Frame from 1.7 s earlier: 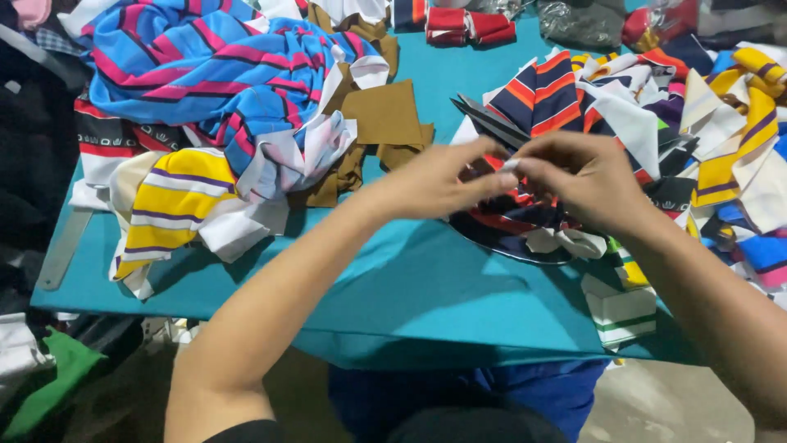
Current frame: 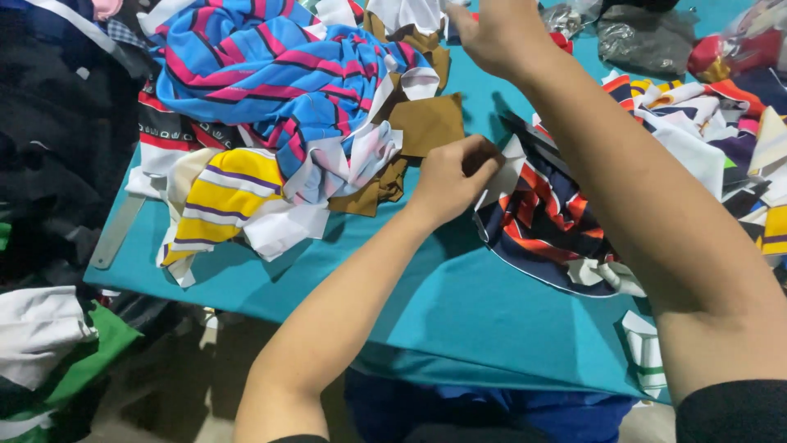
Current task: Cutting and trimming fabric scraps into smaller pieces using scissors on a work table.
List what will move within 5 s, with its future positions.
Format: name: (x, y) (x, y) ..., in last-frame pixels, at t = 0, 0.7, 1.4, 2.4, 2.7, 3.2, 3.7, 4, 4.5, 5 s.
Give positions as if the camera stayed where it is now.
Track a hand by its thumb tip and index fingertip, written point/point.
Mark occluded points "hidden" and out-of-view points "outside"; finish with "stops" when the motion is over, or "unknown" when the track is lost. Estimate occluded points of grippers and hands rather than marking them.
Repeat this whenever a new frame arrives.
large black scissors: (541, 143) (600, 187) (641, 172) (643, 168) (646, 161) (640, 163) (652, 171) stops
navy and orange striped fabric: (547, 215) (574, 190) (567, 173) (543, 167) (528, 161) (538, 182) (521, 183) (531, 199) (535, 196) (539, 180)
left hand: (496, 159)/(501, 162) (494, 170)/(513, 167) (479, 195)/(515, 168) (510, 223)/(520, 231) (546, 244)/(526, 212) (581, 291)/(570, 286) (574, 307)/(578, 297) (526, 182)/(525, 168) (498, 93)/(512, 64) (492, 119)/(510, 90)
right hand: (448, 5)/outside (594, 213)/(619, 180) (632, 202)/(654, 205) (643, 195)/(656, 163) (640, 186)/(657, 150) (638, 183)/(660, 173) (547, 220)/(539, 186) (552, 214)/(548, 188) (566, 211)/(560, 197) (601, 210)/(573, 190)

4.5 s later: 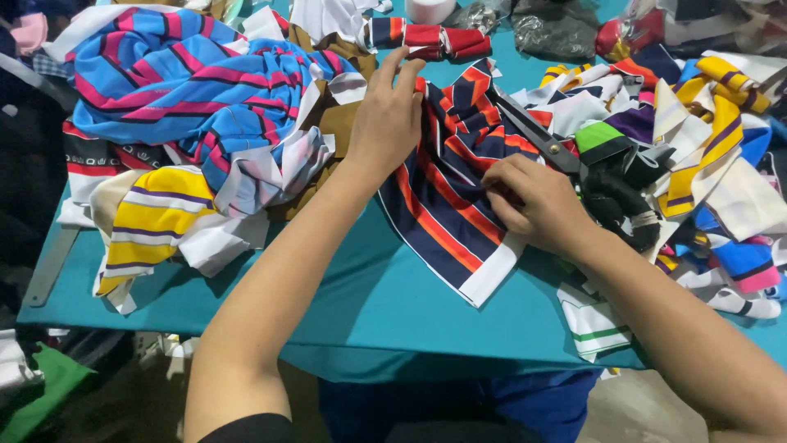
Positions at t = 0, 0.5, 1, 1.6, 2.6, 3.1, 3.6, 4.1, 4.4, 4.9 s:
large black scissors: (553, 150) (553, 150) (540, 141) (522, 136) (446, 176) (436, 162) (498, 140) (601, 111) (522, 118) (601, 74)
navy and orange striped fabric: (455, 185) (455, 169) (434, 158) (425, 160) (420, 144) (420, 144) (420, 144) (442, 146) (442, 152) (459, 159)
left hand: (415, 92)/(422, 64) (413, 117)/(424, 88) (478, 246)/(486, 181) (485, 208)/(485, 168) (433, 150)/(459, 169) (411, 137)/(438, 151) (477, 187)/(480, 147) (451, 168)/(471, 175) (429, 189)/(448, 207) (469, 225)/(471, 163)
right hand: (492, 196)/(485, 184) (524, 191)/(497, 176) (541, 160)/(560, 138) (525, 160)/(535, 119) (567, 187)/(545, 142) (492, 227)/(483, 164) (519, 211)/(517, 154) (545, 165)/(582, 114) (518, 186)/(540, 138) (584, 136)/(622, 98)

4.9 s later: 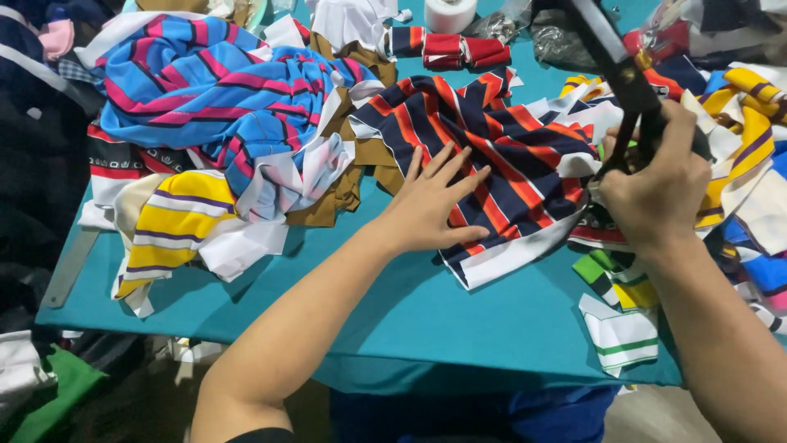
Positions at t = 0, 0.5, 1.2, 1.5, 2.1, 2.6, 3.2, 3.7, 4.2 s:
large black scissors: (630, 84) (528, 144) (578, 129) (559, 144) (502, 171) (518, 151) (530, 152) (538, 160) (614, 139)
navy and orange striped fabric: (480, 166) (470, 168) (468, 152) (469, 160) (476, 143) (463, 173) (467, 154) (463, 164) (470, 158)
left hand: (486, 233)/(489, 170) (444, 175)/(451, 157) (492, 238)/(482, 232) (470, 181)/(456, 184) (430, 170)/(424, 149) (496, 308)/(486, 292) (430, 130)/(432, 122) (477, 241)/(468, 246) (448, 192)/(445, 174)
right hand: (607, 145)/(649, 108) (553, 209)/(553, 149) (550, 168)/(589, 134) (531, 185)/(559, 148) (550, 228)/(526, 168) (520, 213)/(531, 157) (519, 202)/(540, 158) (522, 197)/(547, 158) (542, 198)/(571, 161)

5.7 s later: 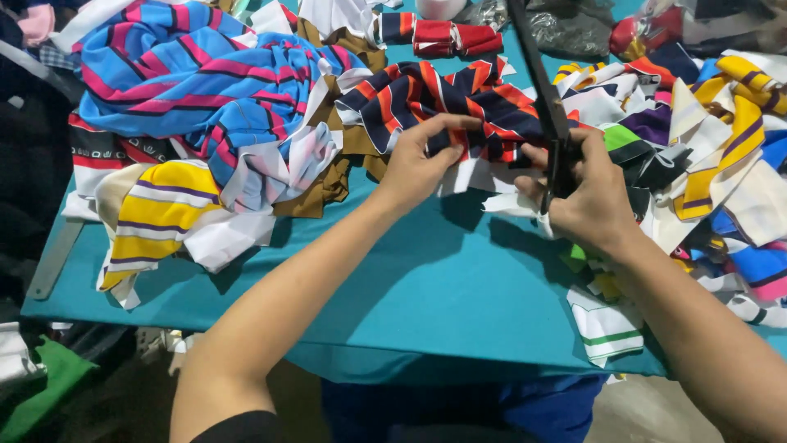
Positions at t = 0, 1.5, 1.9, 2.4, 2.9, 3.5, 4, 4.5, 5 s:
large black scissors: (553, 121) (529, 188) (503, 194) (461, 191) stops
left hand: (463, 148)/(480, 120) (398, 106)/(387, 73) (395, 106)/(384, 69) (393, 105)/(384, 69) (399, 110)/(387, 68) (400, 112)/(387, 67) stops
right hand: (512, 184)/(547, 142) (599, 222)/(535, 211) (562, 229)/(511, 200) (505, 248)/(463, 226) (493, 247)/(459, 224) (495, 249)/(459, 227) (494, 251)/(459, 227) (487, 254)/(458, 230) (485, 254)/(457, 230)

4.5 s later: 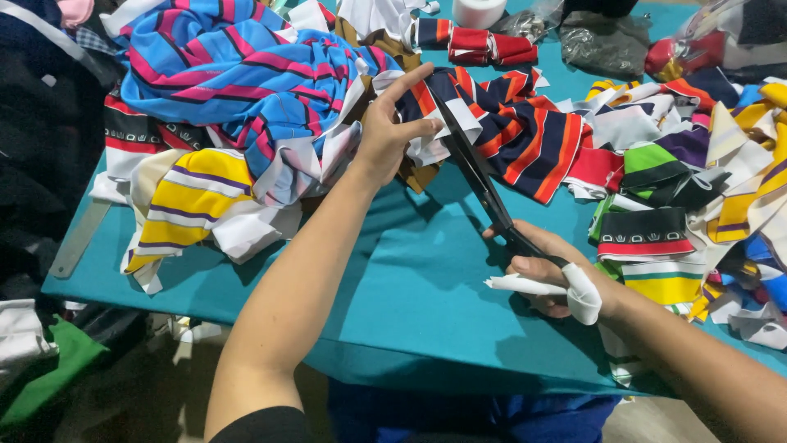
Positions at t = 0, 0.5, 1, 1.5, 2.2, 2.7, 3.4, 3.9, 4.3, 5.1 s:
large black scissors: (491, 201) (490, 200) (491, 198) (493, 198) (492, 198) (636, 170) (589, 98) (573, 106) (675, 114) (581, 119)
navy and orange striped fabric: (494, 126) (493, 126) (492, 126) (491, 125) (490, 126) (485, 126) (483, 126) (478, 123) (485, 128) (476, 128)
left hand: (442, 121)/(431, 68) (441, 120)/(430, 68) (448, 123)/(434, 67) (456, 130)/(439, 69) (447, 120)/(440, 73) (432, 117)/(425, 73) (448, 132)/(467, 117) (452, 144)/(470, 98) (482, 174)/(511, 158) (450, 145)/(471, 140)
right hand: (518, 263)/(486, 237) (517, 263)/(485, 236) (506, 265)/(484, 239) (511, 262)/(487, 238) (510, 265)/(485, 237) (611, 255)/(661, 181) (559, 178)/(599, 100) (569, 175)/(591, 106) (607, 143)/(679, 80) (547, 176)/(578, 116)

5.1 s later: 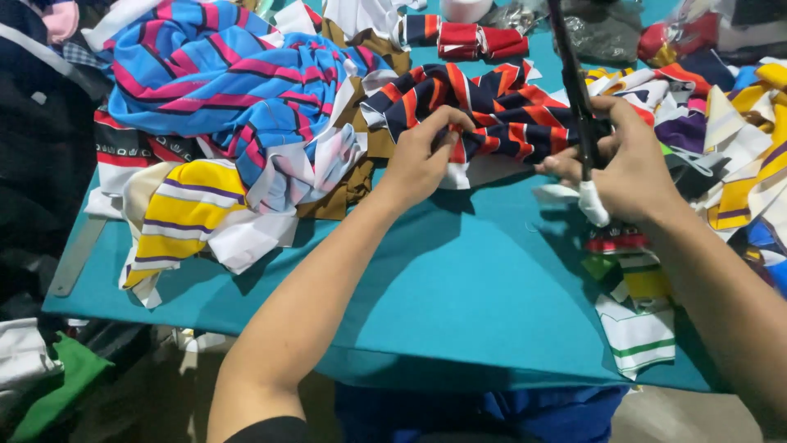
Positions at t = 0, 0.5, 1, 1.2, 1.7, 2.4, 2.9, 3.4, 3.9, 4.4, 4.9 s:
large black scissors: (580, 108) (510, 147) (514, 166) (517, 177) (522, 183) (491, 178) (492, 184) (488, 183) (492, 185) stops
navy and orange striped fabric: (473, 121) (499, 116) (504, 113) (496, 111) stops
left hand: (448, 139)/(469, 133) (459, 131)/(466, 97) (435, 112)/(428, 71) (422, 98)/(418, 59) (412, 93)/(402, 50) (455, 119)/(432, 58) (458, 125)/(435, 60) (443, 110)/(434, 61) (458, 125)/(437, 58) (433, 98)/(426, 55) (437, 105)/(432, 57)
right hand: (547, 167)/(577, 105) (533, 213)/(499, 167) (570, 224)/(515, 182) (595, 220)/(535, 185) (610, 215)/(525, 207) (534, 240)/(486, 212) (512, 246)/(482, 212) (505, 248)/(481, 215) (511, 251)/(485, 218) (501, 254)/(481, 218) (512, 258)/(487, 217)

